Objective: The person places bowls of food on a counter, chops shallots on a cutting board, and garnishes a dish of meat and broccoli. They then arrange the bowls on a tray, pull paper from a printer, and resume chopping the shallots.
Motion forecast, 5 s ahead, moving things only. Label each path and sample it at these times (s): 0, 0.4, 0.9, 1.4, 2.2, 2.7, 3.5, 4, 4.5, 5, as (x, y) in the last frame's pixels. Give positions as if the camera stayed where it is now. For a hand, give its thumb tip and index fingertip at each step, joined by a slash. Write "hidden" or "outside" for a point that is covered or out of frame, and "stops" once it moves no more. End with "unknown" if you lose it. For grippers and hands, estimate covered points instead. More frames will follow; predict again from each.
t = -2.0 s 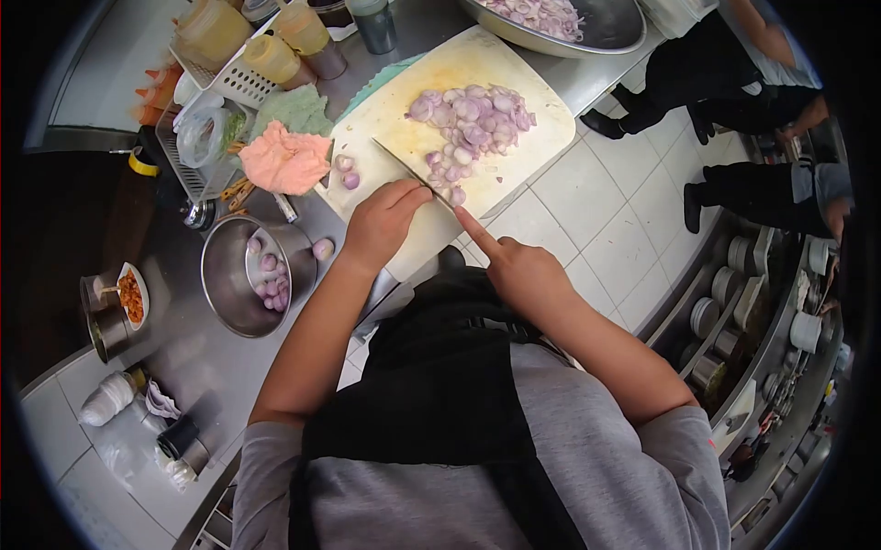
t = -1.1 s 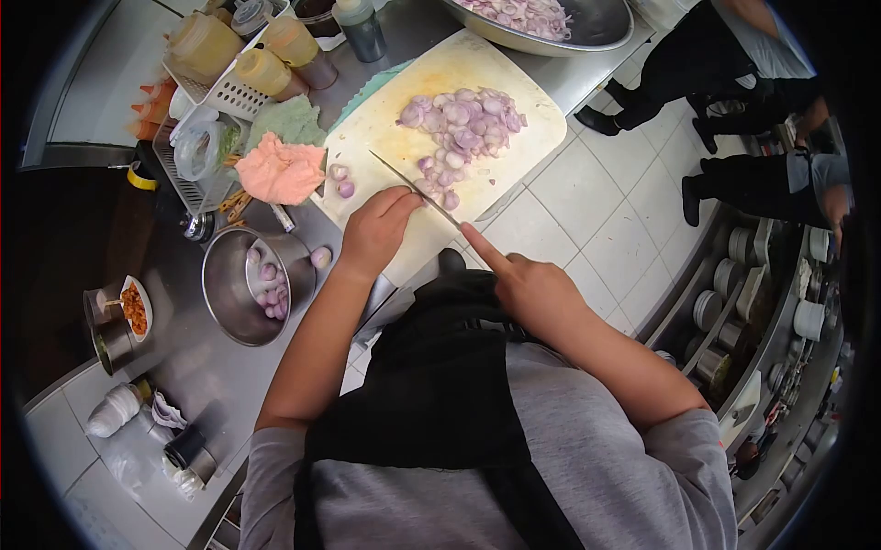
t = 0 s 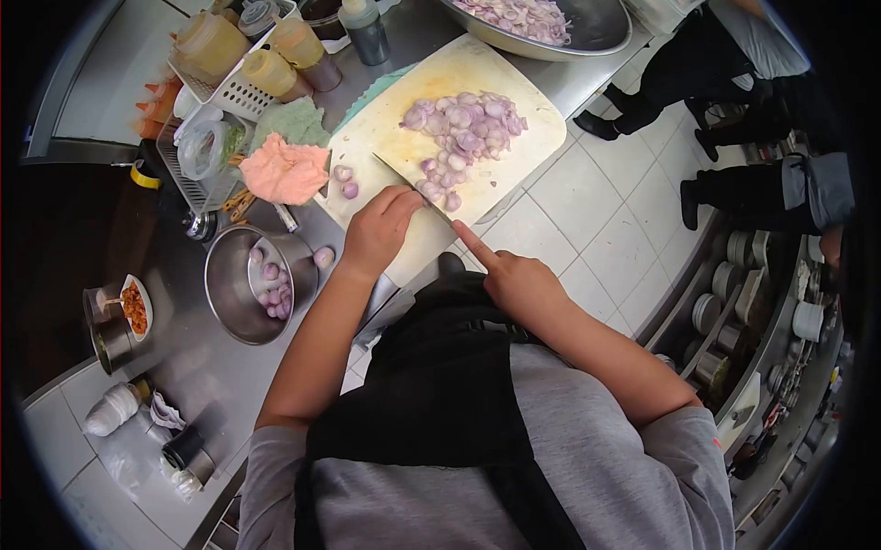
chef's knife with yellow handle: (428, 199) (441, 213) (434, 174) (465, 185) (444, 203) (443, 205) (439, 199) (436, 210) stops
peeled shallot: (350, 190) (350, 190) (348, 187) (388, 189) (427, 205) (428, 203) (421, 207) stops
left hand: (411, 205)/(418, 195) (409, 205)/(415, 197) (394, 199)/(398, 186) (393, 195)/(387, 178) (430, 206)/(429, 196) (429, 206)/(427, 196) (426, 210)/(424, 198) (411, 210)/(418, 198) stops
right hand: (497, 278)/(462, 219) (513, 294)/(478, 234) (495, 258)/(466, 194) (526, 259)/(497, 200) (520, 275)/(480, 223) (516, 276)/(477, 225) (507, 272)/(476, 213) (509, 285)/(472, 228) (503, 281)/(468, 228) (502, 280)/(466, 227)

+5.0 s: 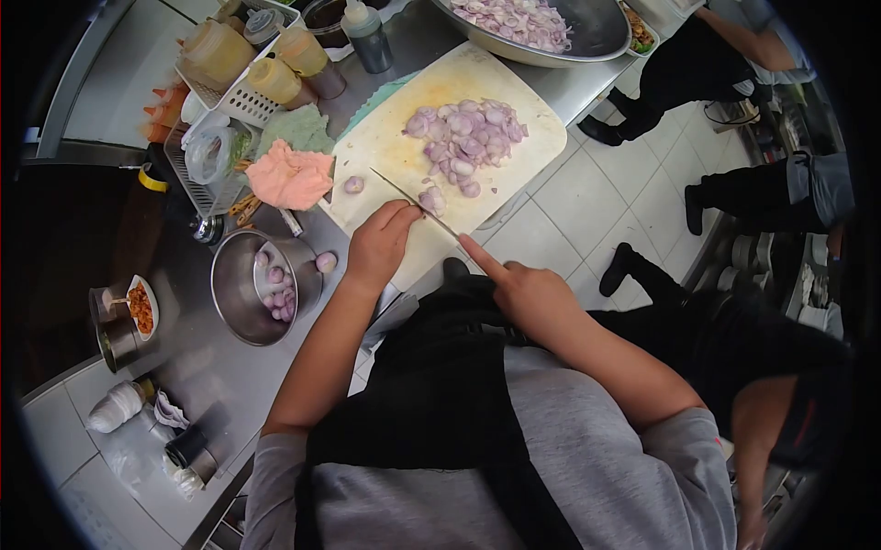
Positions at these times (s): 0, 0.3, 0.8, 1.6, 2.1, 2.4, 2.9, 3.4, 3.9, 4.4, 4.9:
chef's knife with yellow handle: (431, 216) (433, 218) (440, 222) (427, 215) (429, 215) (421, 210) (437, 227) (423, 196) (450, 210) (445, 229) (436, 224)
right hand: (502, 285)/(466, 233) (503, 286)/(468, 233) (511, 296)/(476, 240) (497, 286)/(462, 232) (499, 289)/(465, 230) (492, 284)/(457, 228) (511, 305)/(476, 245) (491, 268)/(455, 212) (515, 282)/(483, 226) (525, 298)/(486, 247) (512, 289)/(473, 242)

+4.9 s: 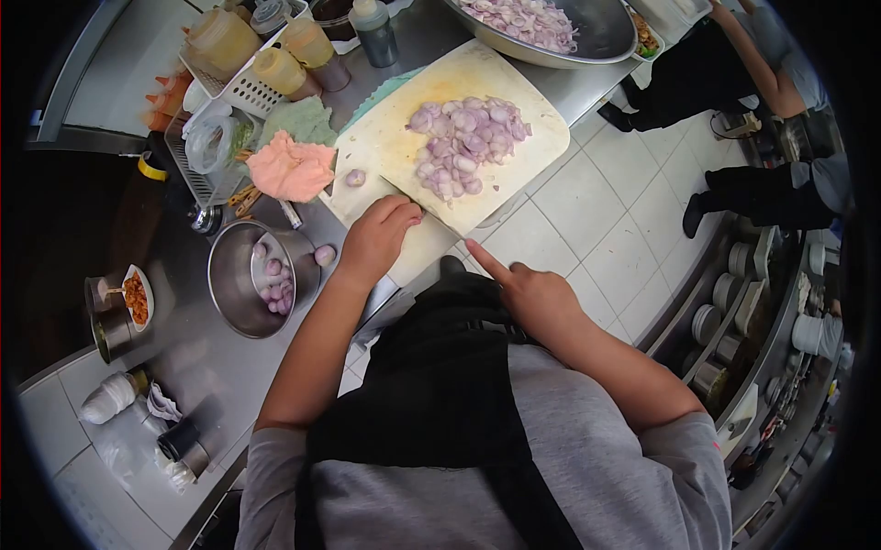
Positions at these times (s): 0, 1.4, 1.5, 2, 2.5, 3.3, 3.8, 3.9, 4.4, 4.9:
chef's knife with yellow handle: (438, 220) (432, 222) (432, 215) (431, 215) (435, 227) (431, 229) (428, 226) (431, 230) (467, 202) (544, 215)
left hand: (416, 219)/(417, 211) (413, 219)/(413, 211) (416, 218)/(416, 209) (409, 218)/(417, 210) (407, 223)/(415, 214) (404, 225)/(412, 214) (403, 225)/(411, 214) (403, 227)/(410, 216) (445, 207)/(463, 184) (432, 189)/(436, 158)
right hand: (512, 287)/(474, 238) (502, 294)/(468, 241) (503, 285)/(470, 230) (500, 289)/(467, 232) (503, 300)/(471, 244) (499, 302)/(466, 247) (495, 297)/(463, 244) (499, 300)/(466, 247) (534, 245)/(496, 191) (611, 261)/(588, 205)

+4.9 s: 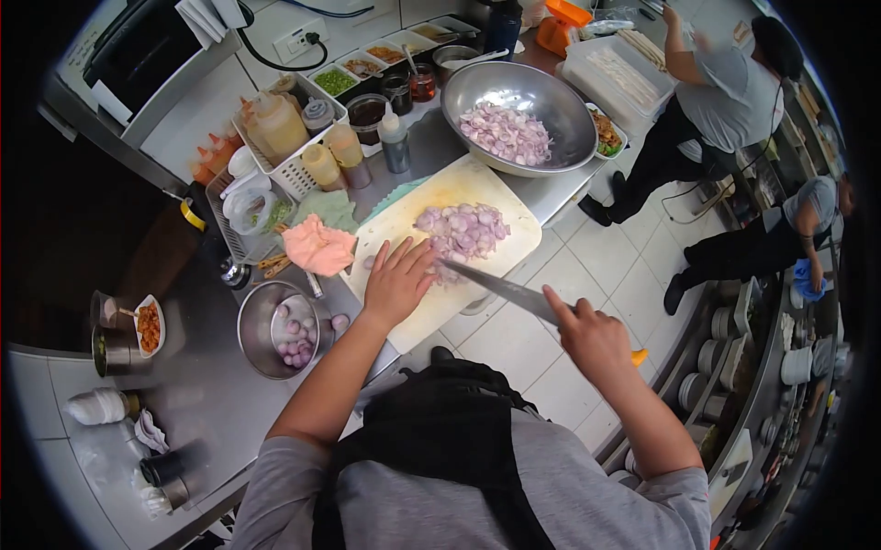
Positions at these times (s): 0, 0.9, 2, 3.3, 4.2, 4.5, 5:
chef's knife with yellow handle: (516, 294) (478, 198) stops
white bowl of meat and broccoli: (606, 132) (606, 132) (543, 260) (372, 262) (379, 268) (382, 270) hidden
metal tongs: hidden hidden hidden hidden (402, 277) (380, 250) (392, 241)
left hand: (432, 275)/(436, 251) (439, 267)/(433, 247) (470, 182)/(538, 198) (308, 343)/(338, 265) unknown
right hand: (570, 326)/(547, 283) (612, 169)/(614, 164) (601, 214)/(565, 210) (482, 27)/(478, 22) (433, 259)/(409, 243) (418, 236)/(402, 218) (429, 228)/(415, 204)

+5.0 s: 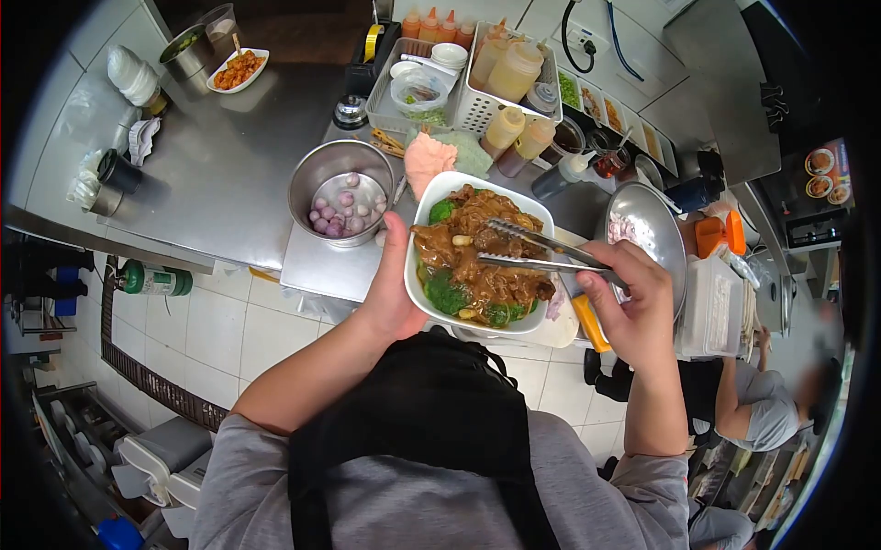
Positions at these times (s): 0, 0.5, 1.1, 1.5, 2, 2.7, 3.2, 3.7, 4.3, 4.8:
white bowl of meat and broccoli: hidden hidden (510, 258) (452, 258) (291, 259) (263, 185) (329, 158) (317, 134) (275, 116) (293, 93)
metal tongs: (542, 250) (515, 318) (632, 249) (668, 174) hidden hidden hidden hidden hidden hidden
pink cloth: (428, 158) (428, 158) (428, 158) (428, 158) (437, 172) (430, 175) (391, 113) (431, 158) (462, 170) (456, 167)
right hand: (575, 274)/(585, 250) (556, 337)/(561, 313) (658, 271)/(649, 263) (674, 176)/(684, 172) (458, 178)/(462, 173) (422, 110)/(416, 105) (377, 100)/(360, 95) (396, 126)/(380, 111) (443, 134)/(448, 139) (456, 105)/(452, 104)

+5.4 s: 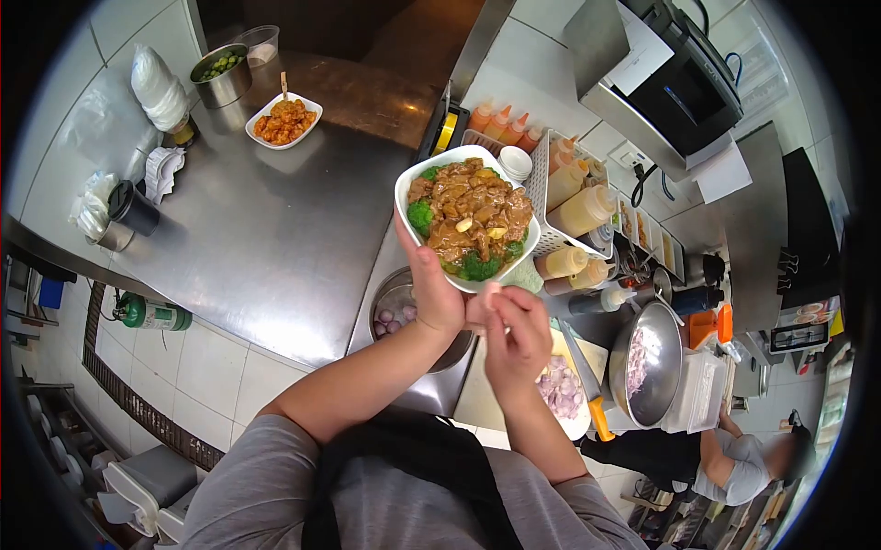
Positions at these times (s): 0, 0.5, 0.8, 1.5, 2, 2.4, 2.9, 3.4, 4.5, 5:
white bowl of meat and broccoli: (467, 219) (378, 242) (299, 275) (270, 268) (274, 261) stops
squeeze bottle of brown oil: (578, 278) (578, 278) (578, 278) (578, 278) (578, 278) (574, 281) (466, 290) (303, 292) (577, 284) (572, 278)
left hand: (411, 250)/(411, 196) (268, 251)/(353, 216) (202, 283)/(277, 249) (204, 232)/(254, 231) (205, 284)/(259, 290) (197, 290)/(256, 300) (195, 288)/(228, 295) (185, 261)/(216, 269) (258, 291)/(274, 289) (257, 290)/(277, 289)
right hand: (497, 300)/(501, 286) (488, 311)/(486, 303) (472, 282)/(481, 246) (337, 260)/(329, 254) (603, 263)/(625, 269) (601, 269)/(604, 266) (477, 234)/(471, 237) (281, 297)/(304, 286) (591, 275)/(617, 280) (493, 270)/(508, 280)

